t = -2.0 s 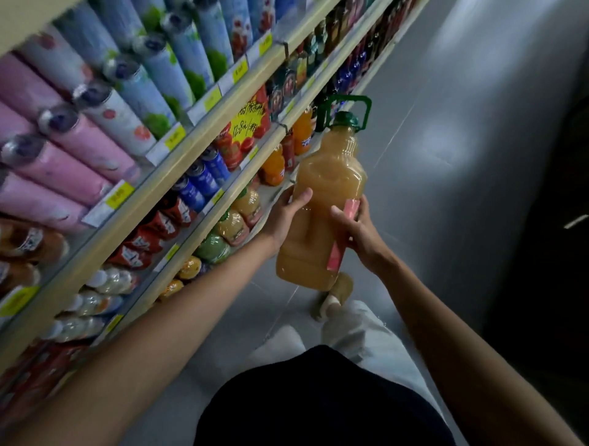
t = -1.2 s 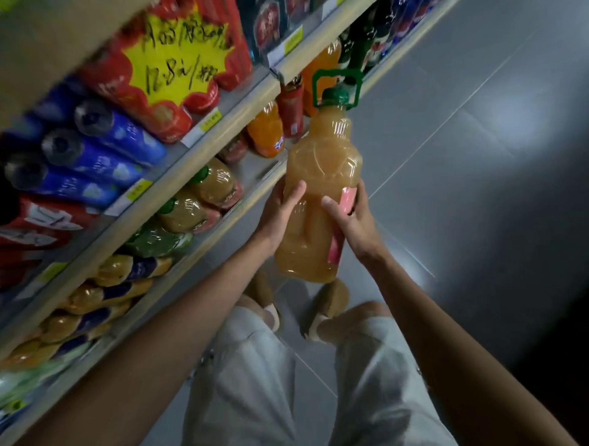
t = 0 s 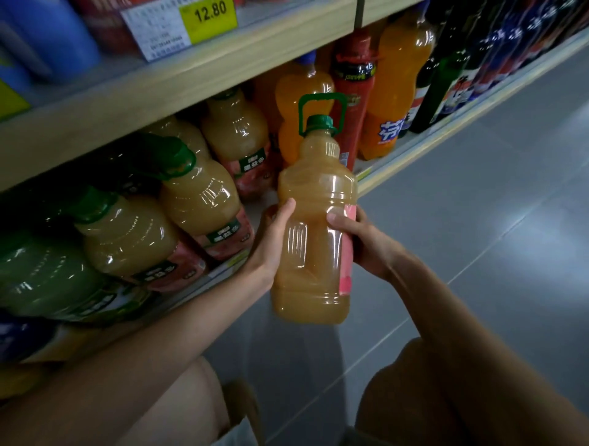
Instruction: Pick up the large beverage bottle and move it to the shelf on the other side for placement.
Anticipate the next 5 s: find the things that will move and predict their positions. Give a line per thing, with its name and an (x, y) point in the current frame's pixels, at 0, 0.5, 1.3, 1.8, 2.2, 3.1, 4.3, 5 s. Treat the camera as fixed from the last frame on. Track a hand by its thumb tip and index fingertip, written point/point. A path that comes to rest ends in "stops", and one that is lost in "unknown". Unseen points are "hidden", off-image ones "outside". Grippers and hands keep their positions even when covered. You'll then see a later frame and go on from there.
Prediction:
large juice jug with green cap: (316, 225) (286, 207) (280, 184) (278, 175) (275, 163) (274, 154) (268, 167) (272, 168)
left hand: (292, 199)/(300, 203) (253, 182)/(276, 190) (246, 174)/(254, 181) (261, 164)/(242, 163) (290, 160)/(234, 134) (281, 184)/(239, 121) (273, 188)/(230, 142) (275, 194)/(245, 164)
right hand: (324, 221)/(326, 201) (282, 203)/(300, 175) (274, 201)/(306, 154) (274, 200)/(311, 143) (265, 194)/(304, 131) (258, 195)/(310, 145) (244, 200)/(300, 164) (269, 207)/(301, 162)

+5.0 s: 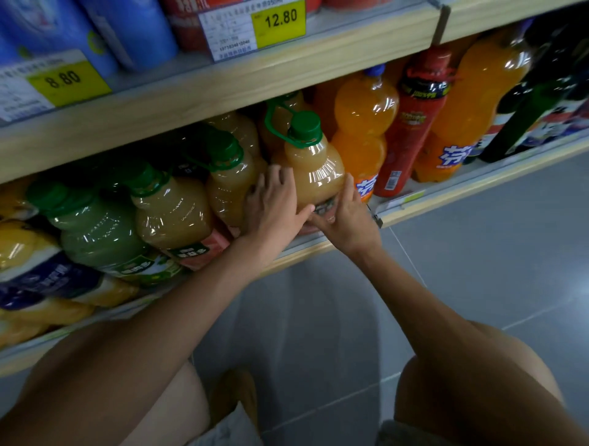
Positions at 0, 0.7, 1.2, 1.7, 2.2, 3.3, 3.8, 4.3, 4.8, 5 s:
tall red herbal tea bottle: (413, 122) (413, 122) (413, 122) (412, 137) (427, 147) (444, 213) (435, 221) (445, 242) (442, 379) outside
left hand: (311, 202)/(288, 167) (420, 185)/(414, 136) (448, 135)/(457, 64) (434, 97)/(443, 89) (431, 130)/(444, 92) (501, 137)/(454, 134) (479, 144)/(443, 141) (475, 184)/(451, 181) (467, 293)/(434, 286) (460, 356)/(404, 342)
right hand: (303, 214)/(345, 174) (426, 212)/(448, 182) (456, 195)/(479, 174) (392, 156)/(448, 116) (406, 147)/(446, 122) (462, 177)/(474, 149) (450, 186)/(450, 162) (439, 238)/(458, 221) (438, 388)/(463, 371) outside

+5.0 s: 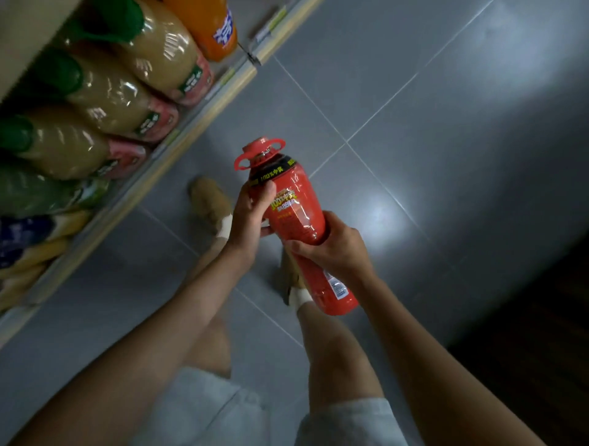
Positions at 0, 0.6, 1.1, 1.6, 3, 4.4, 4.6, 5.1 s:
tall red herbal tea bottle: (298, 228) outside hidden outside outside outside outside outside
right hand: (288, 242)/(310, 214) outside unknown

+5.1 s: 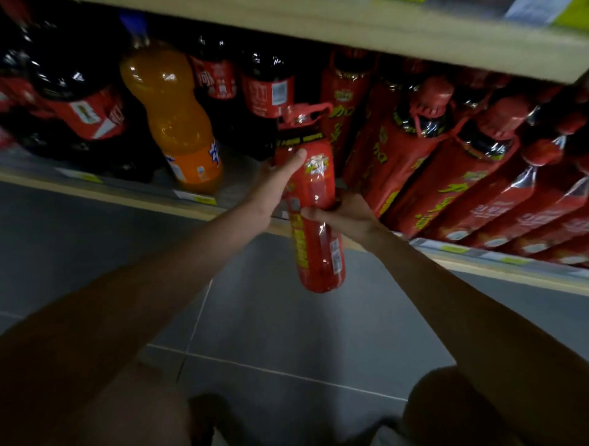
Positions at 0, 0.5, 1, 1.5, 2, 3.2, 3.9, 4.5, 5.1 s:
tall red herbal tea bottle: (311, 200) (330, 176) (340, 156) (345, 142) (344, 147) (340, 152) stops
orange Fanta bottle with blue cap: (175, 115) (175, 115) (175, 115) (175, 115) (175, 115) (175, 115) (175, 115) (176, 113) (144, 125)
left hand: (305, 156)/(299, 155) (343, 156)/(324, 150) (354, 142)/(335, 129) (360, 145)/(334, 119) (352, 159)/(325, 129) (278, 191)/(260, 161) (156, 181)/(114, 139) (178, 82)/(127, 53) (136, 106)/(77, 90)
right hand: (300, 213)/(310, 201) (314, 184)/(330, 171) (325, 165)/(340, 151) (332, 161)/(350, 146) (328, 169)/(345, 152) (296, 201)/(318, 188) (210, 185)/(223, 165) (172, 157)/(211, 116) (158, 173)/(178, 106)

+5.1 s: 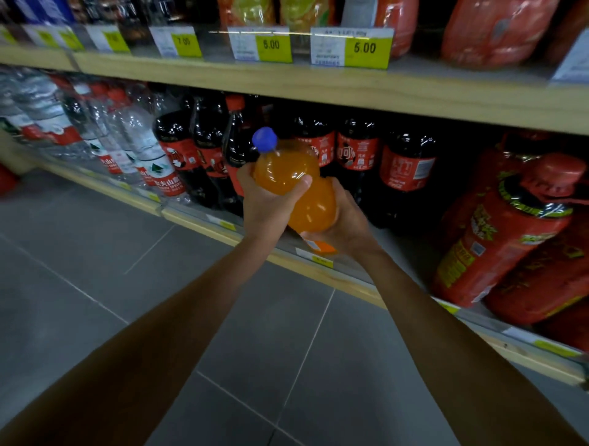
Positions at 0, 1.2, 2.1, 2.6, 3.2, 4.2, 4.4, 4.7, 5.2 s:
orange Fanta bottle with blue cap: (299, 191) (412, 350) (382, 396) outside hidden hidden hidden hidden hidden
left hand: (307, 177)/(262, 162) (439, 303)/(371, 277) (416, 338)/(336, 319) unknown
right hand: (300, 234)/(328, 176) (399, 389)/(426, 325) outside/(413, 390) unknown

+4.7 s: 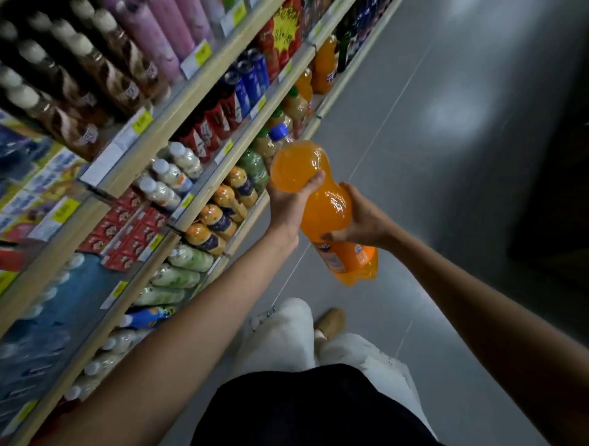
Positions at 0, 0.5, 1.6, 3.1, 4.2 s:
orange Fanta bottle with blue cap: (322, 208) (379, 71) outside (340, 70) (323, 69)
left hand: (323, 172)/(286, 168) (389, 30)/(343, 43) outside (345, 55)/(329, 58) (325, 55)/(306, 57)
right hand: (321, 234)/(334, 183) (380, 95)/(387, 63) outside (339, 69)/(331, 62) (321, 67)/(320, 54)

